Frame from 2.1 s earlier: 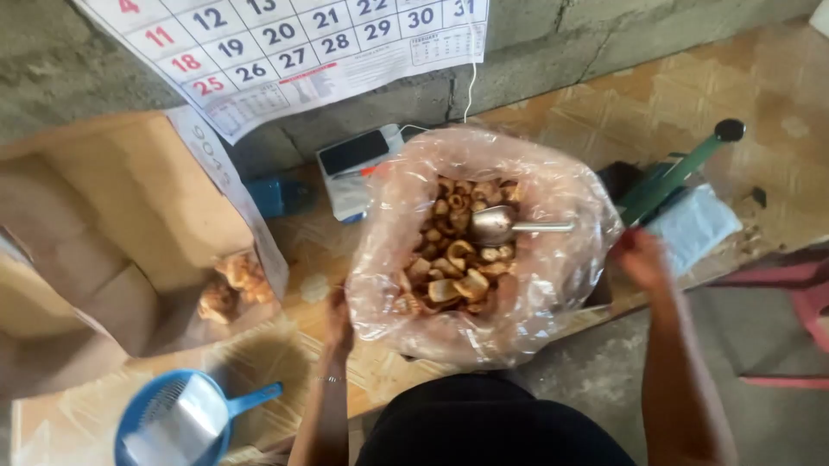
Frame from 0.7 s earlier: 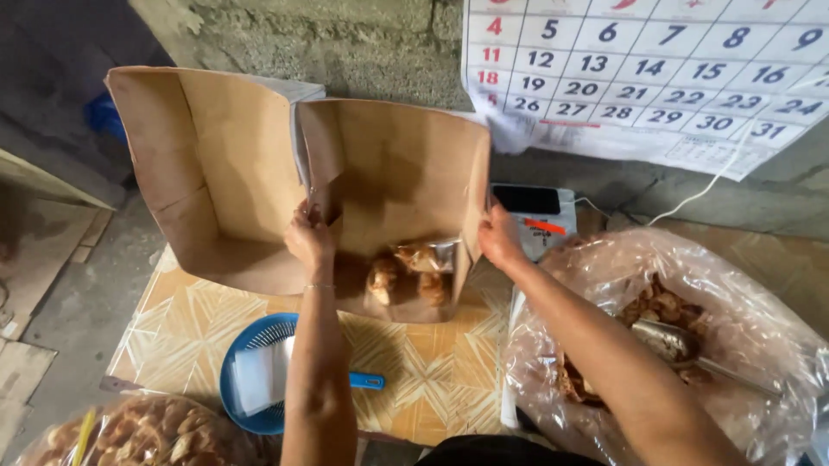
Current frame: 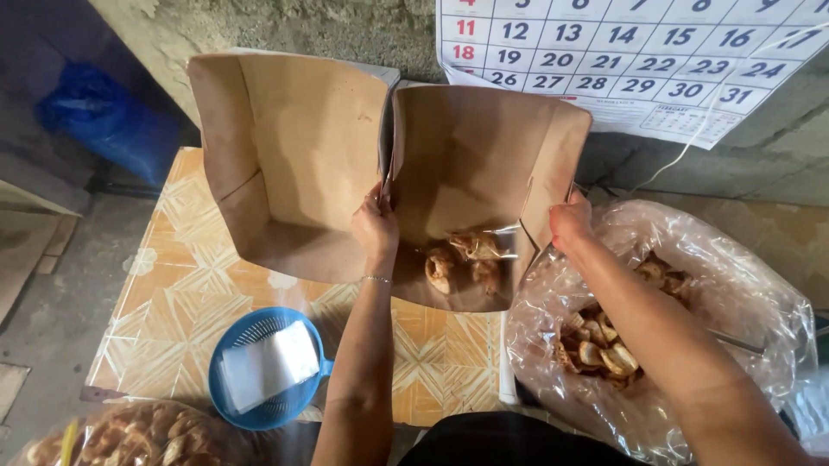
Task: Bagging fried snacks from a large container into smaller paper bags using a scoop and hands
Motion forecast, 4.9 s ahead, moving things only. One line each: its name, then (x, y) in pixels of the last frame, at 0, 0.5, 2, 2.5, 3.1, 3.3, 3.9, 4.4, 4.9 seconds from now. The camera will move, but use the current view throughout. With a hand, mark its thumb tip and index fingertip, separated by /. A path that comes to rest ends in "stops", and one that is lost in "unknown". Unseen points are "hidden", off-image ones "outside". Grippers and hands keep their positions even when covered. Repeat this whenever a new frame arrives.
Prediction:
brown cardboard box: (477, 194) (459, 192) (484, 218) stops
blue plastic strainer: (267, 368) (267, 368) (267, 368) (267, 368) (267, 368) (381, 363) (405, 354) (416, 363) (416, 363)
left hand: (384, 195)/(379, 183) (376, 198)/(376, 184) (625, 356)/(609, 335) (433, 307)/(401, 308) (382, 361)/(371, 367) (437, 365)/(440, 372) (380, 370)/(358, 362) (373, 347)/(364, 335) (560, 305)/(558, 280)
right hand: (541, 206)/(557, 180) (541, 199)/(539, 178) (686, 331)/(688, 318) (707, 329)/(701, 318) (688, 311)/(687, 308) (702, 328)/(704, 316) (468, 392)/(444, 370) (532, 402)/(514, 380) (695, 307)/(691, 306)

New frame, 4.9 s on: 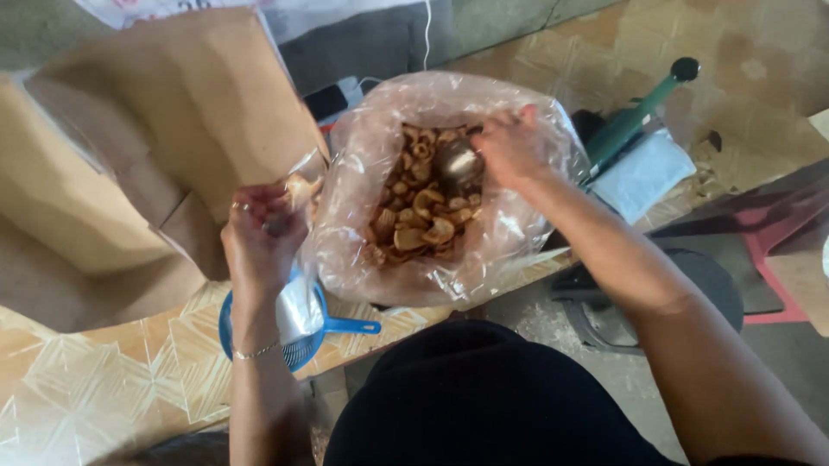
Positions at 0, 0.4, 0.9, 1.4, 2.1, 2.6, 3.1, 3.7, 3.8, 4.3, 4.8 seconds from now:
metal scoop: (460, 163) (432, 192) (406, 209) (433, 161) (483, 86) (465, 93) (481, 85) (485, 88) (484, 83) (475, 74) (463, 89)
small clear plastic bag: (295, 214) (361, 182) (359, 185) (356, 187) (456, 163) (442, 182) (457, 183) (465, 191) (466, 186) (443, 174) (421, 183)
left hand: (303, 210)/(282, 189) (371, 143)/(367, 144) (331, 118)/(322, 120) (343, 181)/(322, 183) (449, 153)/(453, 142) (447, 159)/(448, 153) (440, 156)/(448, 150) (456, 163)/(463, 150) (454, 162)/(455, 152) (441, 168)/(436, 160) (426, 166)/(421, 154)
right hand: (476, 151)/(474, 152) (455, 180)/(448, 174) (433, 194)/(417, 187) (483, 159)/(467, 145) (509, 55)/(489, 49) (496, 44)/(476, 59) (522, 55)/(502, 40) (526, 60)/(505, 51) (526, 56)/(506, 45) (516, 41)/(496, 30) (501, 49)/(477, 38)

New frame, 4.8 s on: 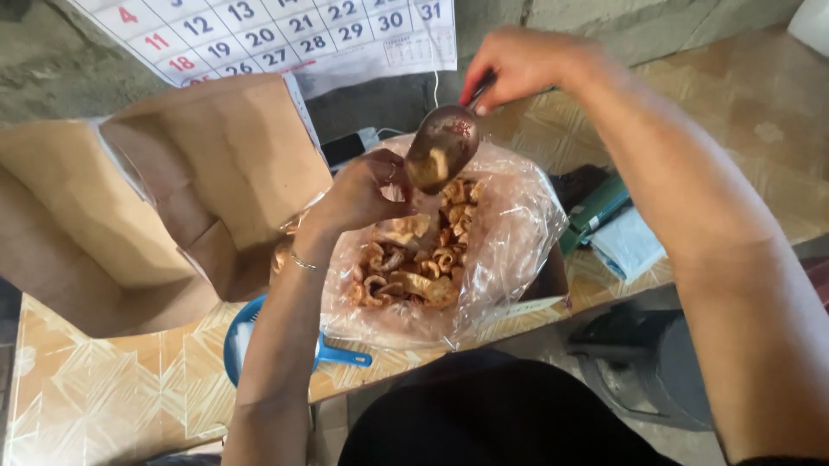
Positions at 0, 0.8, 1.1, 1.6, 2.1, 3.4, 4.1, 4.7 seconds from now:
metal scoop: (444, 146) (447, 178) (445, 218) stops
small clear plastic bag: (408, 225) (404, 228) (415, 205) (439, 205) (440, 213) (364, 217) (430, 210) (426, 217)
long fried snack piece: hidden hidden hidden hidden hidden (419, 262) (440, 140) (438, 140)
left hand: (413, 211)/(409, 200) (401, 218)/(395, 208) (412, 194)/(386, 140) (457, 261)/(437, 234) (447, 275)/(445, 216) (386, 257)/(369, 210) (437, 260)/(416, 187) (438, 244)/(407, 215)
right hand: (482, 113)/(462, 103) (478, 174)/(477, 160) (415, 203)/(421, 189) (447, 182)/(443, 175) (468, 219)/(450, 198) (432, 279)/(415, 262) (459, 139)/(455, 137) (452, 133)/(457, 128)

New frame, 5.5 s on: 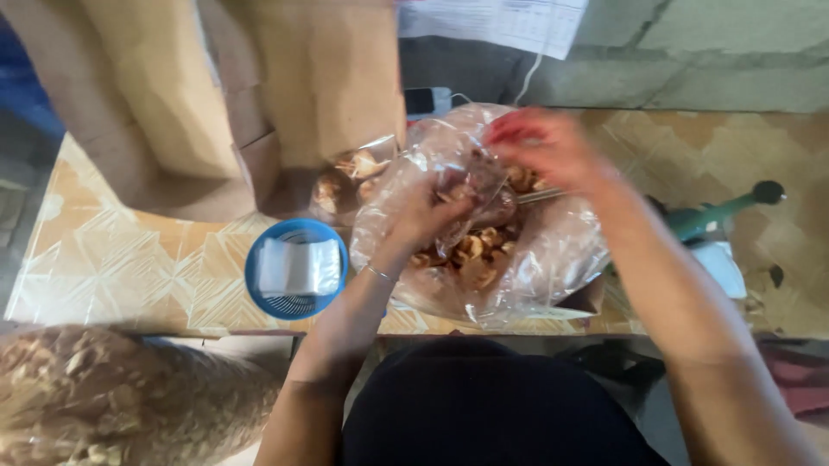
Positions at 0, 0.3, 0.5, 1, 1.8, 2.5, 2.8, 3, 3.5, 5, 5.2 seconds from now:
metal scoop: (499, 205) (499, 205) (499, 205) (499, 205) (499, 205) (488, 204) (484, 204) (478, 208) (470, 208) (572, 142) (569, 146)
small clear plastic bag: (469, 197) (339, 170) (306, 169) (281, 183) stops
small clear plastic bag: hidden hidden hidden hidden hidden hidden hidden (270, 258) (272, 255) (529, 205) (528, 206)
small clear packet of snacks: (363, 163) (363, 163) (363, 163) (340, 170) (335, 186) stops
left hand: (474, 203)/(469, 181) (345, 137)/(332, 121) (292, 147)/(286, 139) (283, 178)/(283, 178) (255, 188)/(230, 151) (272, 279)/(239, 265) (242, 262)/(239, 259) (227, 261)/(223, 250) (228, 258)/(219, 249) (519, 192)/(515, 188) (530, 185)/(533, 178)
right hand: (492, 156)/(491, 141) (449, 164)/(450, 149) (357, 146)/(353, 129) (325, 152)/(334, 147) (345, 233)/(334, 189) (461, 168)/(461, 161) (514, 206)/(504, 191) (513, 201)/(490, 192) (492, 204)/(494, 199) (644, 125)/(634, 111) (639, 113)/(616, 113)

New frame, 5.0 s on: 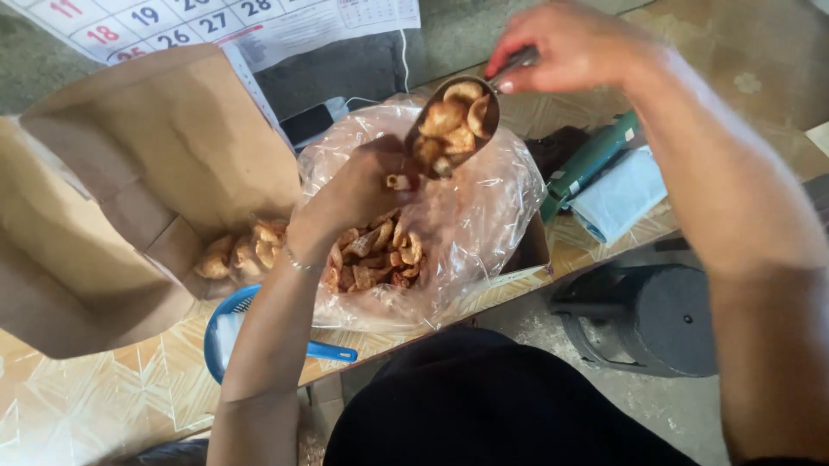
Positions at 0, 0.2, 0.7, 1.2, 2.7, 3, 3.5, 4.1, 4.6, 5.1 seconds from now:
metal scoop: (455, 124) (452, 130) (469, 132) (423, 198) (429, 200) (435, 199) (420, 202) (397, 231) (391, 208) (419, 147)
small clear plastic bag: (421, 214) (422, 214) (393, 211) (402, 191) (256, 223) (277, 212) (284, 209) stops
small clear plastic bag: hidden hidden hidden hidden hidden hidden hidden (227, 340) (201, 291) (355, 308)
left hand: (421, 194)/(415, 192) (429, 182)/(428, 176) (383, 180)/(379, 178) (428, 226)/(397, 142) (258, 188)/(247, 182) (309, 224)/(313, 207) (253, 336)/(193, 341) (185, 354)/(180, 351) (161, 287)/(152, 295) (322, 220)/(314, 225)
right hand: (505, 89)/(494, 76) (495, 80)/(477, 86) (512, 111)/(510, 110) (380, 174)/(395, 163) (449, 199)/(435, 175) (444, 192)/(451, 178) (425, 201)/(429, 190) (415, 227)/(414, 215) (409, 206)/(406, 196) (457, 137)/(450, 120)

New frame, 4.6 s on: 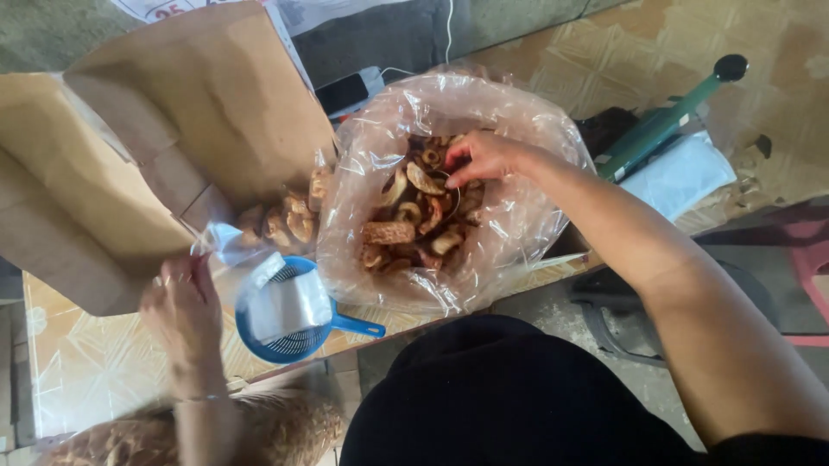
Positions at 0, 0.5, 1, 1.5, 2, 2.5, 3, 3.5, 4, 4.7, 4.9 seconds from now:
metal scoop: (430, 188) (467, 125) (486, 103) (474, 105) (495, 129) (464, 184) stops
small clear plastic bag: (240, 261) (408, 291) (460, 203) (453, 200) (430, 198) (429, 205) (435, 213) (445, 179) (464, 182) (374, 224) (249, 193)
left hand: (202, 256)/(193, 263) (378, 198)/(371, 203) (467, 167)/(463, 159) (458, 171)/(458, 160) (426, 172)/(425, 166) (442, 182)/(438, 176) (442, 199)/(440, 189) (465, 224)/(445, 161) (487, 227)/(462, 229) (371, 191)/(374, 183) (249, 179)/(243, 172)
right hand: (450, 187)/(446, 176) (516, 116)/(507, 97) (520, 75)/(514, 51) (487, 85)/(483, 64) (511, 133)/(511, 89) (458, 175)/(437, 162) (471, 153)/(463, 139) (452, 159)/(446, 149) (486, 147)/(482, 146) (461, 149)/(445, 138) (475, 176)/(465, 146)

